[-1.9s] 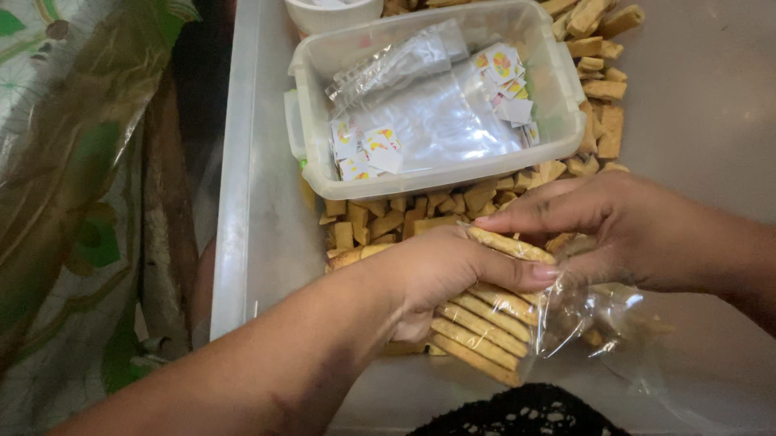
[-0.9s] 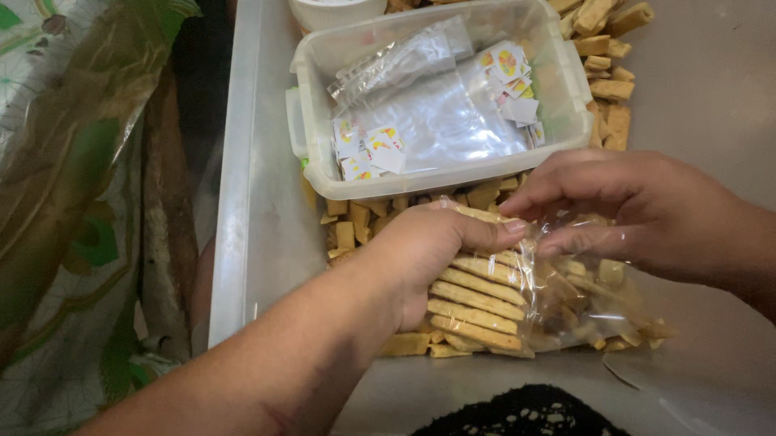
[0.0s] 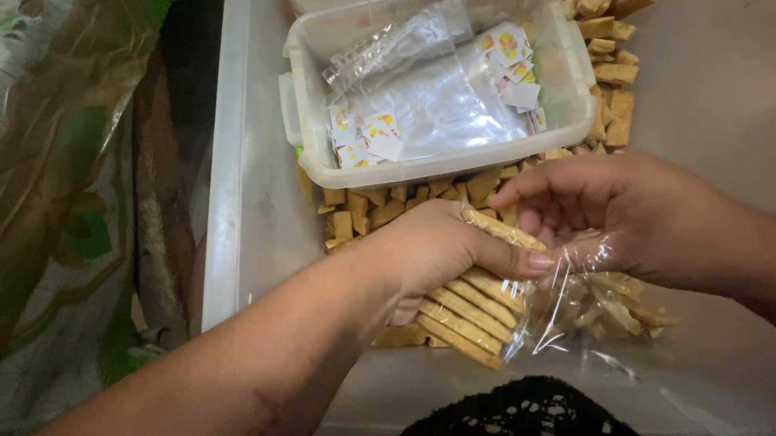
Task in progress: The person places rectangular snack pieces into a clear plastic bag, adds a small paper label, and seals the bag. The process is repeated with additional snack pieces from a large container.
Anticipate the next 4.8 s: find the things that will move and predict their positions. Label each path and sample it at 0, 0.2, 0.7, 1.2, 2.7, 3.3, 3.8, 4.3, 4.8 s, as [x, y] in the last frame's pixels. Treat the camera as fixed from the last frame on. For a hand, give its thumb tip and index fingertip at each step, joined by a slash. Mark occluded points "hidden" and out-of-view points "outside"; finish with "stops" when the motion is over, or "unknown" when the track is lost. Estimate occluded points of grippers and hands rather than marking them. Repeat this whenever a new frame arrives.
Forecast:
clear plastic bag filled with snack sticks: [509, 293] [517, 278] [516, 264] [516, 261] [504, 259] [514, 254] [508, 262] [504, 278] [511, 288]
left hand: [538, 263]/[538, 257] [531, 235]/[533, 237] [520, 218]/[510, 216] [514, 211]/[508, 215] [498, 302]/[487, 237] [492, 295]/[474, 246] [486, 308]/[473, 273] [449, 292]/[458, 275] [467, 298]/[466, 279]
right hand: [549, 264]/[505, 205] [558, 238]/[522, 183] [537, 237]/[520, 208] [555, 219]/[536, 196] [541, 224]/[532, 223] [582, 231]/[532, 208] [532, 252]/[521, 239] [502, 217]/[506, 195] [397, 204]/[381, 133]

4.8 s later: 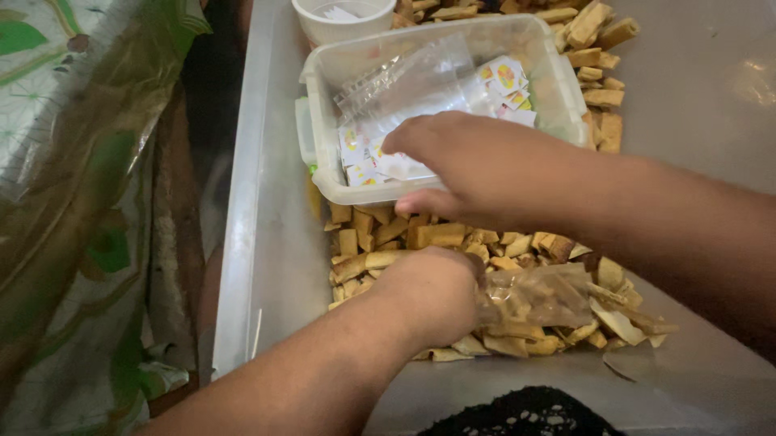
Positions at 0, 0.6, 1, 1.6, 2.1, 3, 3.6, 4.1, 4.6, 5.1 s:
clear plastic bag filled with snack sticks: [515, 298] [521, 304] [523, 306] [511, 264] [527, 265] [529, 253] stops
small paper label: [394, 166] hidden hidden [478, 137] [585, 194] [587, 208] [587, 216] stops
left hand: [472, 307]/[471, 288] [459, 305]/[474, 298] [458, 308]/[477, 296] [496, 293]/[473, 249] [490, 267]/[489, 238] [496, 242]/[482, 226] stops
right hand: [407, 215]/[392, 149] [403, 216]/[372, 183] [405, 163]/[408, 156] [490, 137]/[492, 128] [590, 195]/[587, 206] [588, 206]/[578, 201] [579, 210]/[578, 206] [581, 207]/[580, 203] [585, 215]/[586, 211] [584, 213]/[579, 206]

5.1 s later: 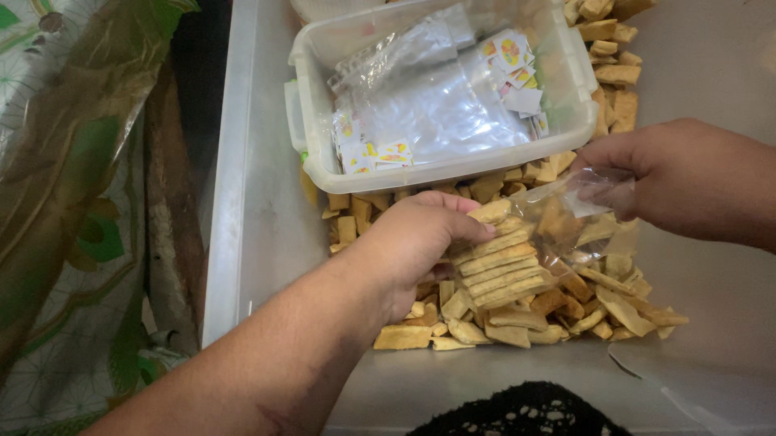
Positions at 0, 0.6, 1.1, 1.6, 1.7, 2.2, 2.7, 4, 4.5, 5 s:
small paper label: [586, 202] [582, 207] [581, 211] [581, 209] [581, 209] [581, 209] [583, 209] [587, 211] [606, 157] [619, 155]
left hand: [491, 231]/[480, 215] [492, 234]/[478, 215] [491, 234]/[478, 218] [494, 231]/[481, 213] [491, 231]/[480, 215] [493, 230]/[483, 216] [493, 231]/[483, 215] [491, 217]/[485, 215] [476, 208]/[472, 214] [458, 214]/[465, 210]
right hand: [586, 200]/[581, 193] [581, 202]/[582, 193] [587, 207]/[584, 201] [583, 208]/[579, 201] [582, 208]/[580, 202] [583, 207]/[583, 200] [582, 208]/[582, 201] [588, 208]/[584, 200] [615, 139]/[600, 150] [631, 141]/[628, 144]

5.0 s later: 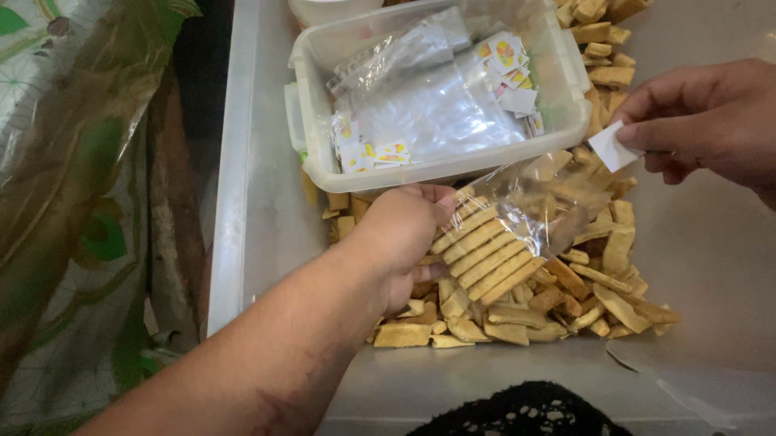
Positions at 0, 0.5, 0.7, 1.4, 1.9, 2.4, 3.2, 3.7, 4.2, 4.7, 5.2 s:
clear plastic bag filled with snack sticks: [509, 230] [514, 232] [516, 235] [513, 234] [513, 222] [511, 221] [509, 222] [512, 234] [511, 235] [510, 241] [511, 246]
small paper label: [614, 147] [627, 137] [605, 170] [579, 176] [564, 183] [547, 190] [524, 198] [528, 209] [516, 217] [514, 221] [513, 225]
left hand: [455, 205]/[462, 202] [453, 201]/[468, 198] [453, 199]/[471, 197] [454, 199]/[481, 202] [486, 192]/[503, 234] [495, 184]/[510, 227] [496, 179]/[512, 217] [506, 188]/[520, 219] [511, 181]/[530, 210] [508, 199]/[529, 210] [509, 201]/[525, 211]
right hand: [626, 133]/[623, 136] [638, 121]/[626, 115] [613, 158]/[601, 150] [591, 175]/[572, 170] [568, 161]/[555, 153] [568, 199]/[558, 185] [557, 207]/[547, 198] [556, 216]/[544, 197] [543, 220]/[532, 201] [560, 218]/[537, 203] [554, 225]/[535, 210]

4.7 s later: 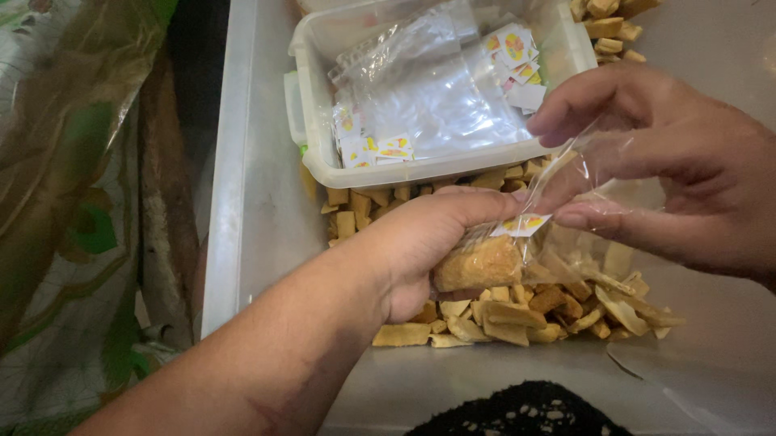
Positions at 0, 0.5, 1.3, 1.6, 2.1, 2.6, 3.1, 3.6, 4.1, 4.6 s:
clear plastic bag filled with snack sticks: [515, 246] [516, 250] [515, 264] [513, 269] [513, 268] [521, 275] [557, 277] hidden hidden hidden
small paper label: [520, 225] [519, 229] [508, 248] [506, 252] [505, 253] [510, 266] hidden hidden hidden hidden
left hand: [514, 201]/[534, 214] [514, 204]/[529, 214] [524, 220]/[500, 211] [524, 228]/[496, 211] [514, 220]/[504, 207] [524, 231]/[504, 209] [529, 220]/[504, 240] [499, 299]/[463, 275] [500, 256]/[475, 262] [475, 203]/[462, 113]
right hand: [569, 223]/[546, 207] [562, 230]/[543, 214] [544, 248]/[534, 229] [540, 260]/[540, 238] [541, 256]/[529, 238] [556, 267]/[533, 247] [607, 289]/[557, 277] [599, 250]/[557, 220] [576, 268]/[528, 231] [536, 329]/[483, 298]

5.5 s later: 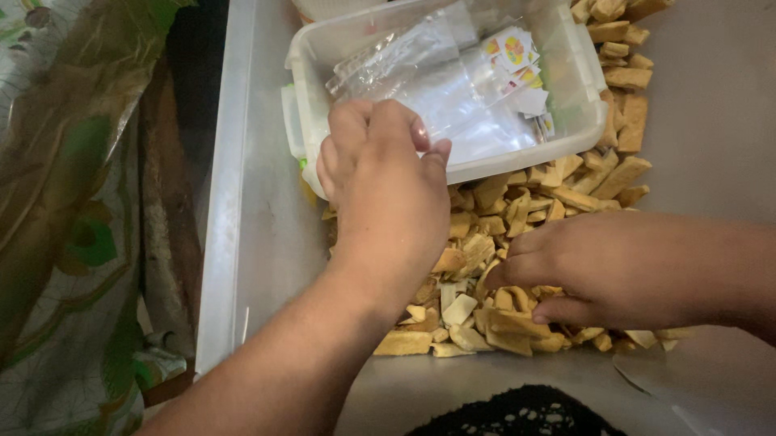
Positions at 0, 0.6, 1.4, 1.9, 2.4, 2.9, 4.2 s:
empty clear plastic bag: [443, 111] [434, 69] [488, 255] [499, 282] [512, 289] [531, 306] [550, 284]
left hand: [442, 148]/[416, 134] [401, 88]/[402, 79] [519, 217]/[491, 223] [525, 233]/[504, 248] [533, 252]/[479, 281] [505, 289]/[469, 294] [505, 193]/[529, 291]
right hand: [540, 327]/[483, 295] [542, 319]/[493, 289] [544, 244]/[518, 215] [541, 268]/[514, 243] [537, 259]/[526, 246] [540, 268]/[555, 260] [513, 206]/[533, 223]

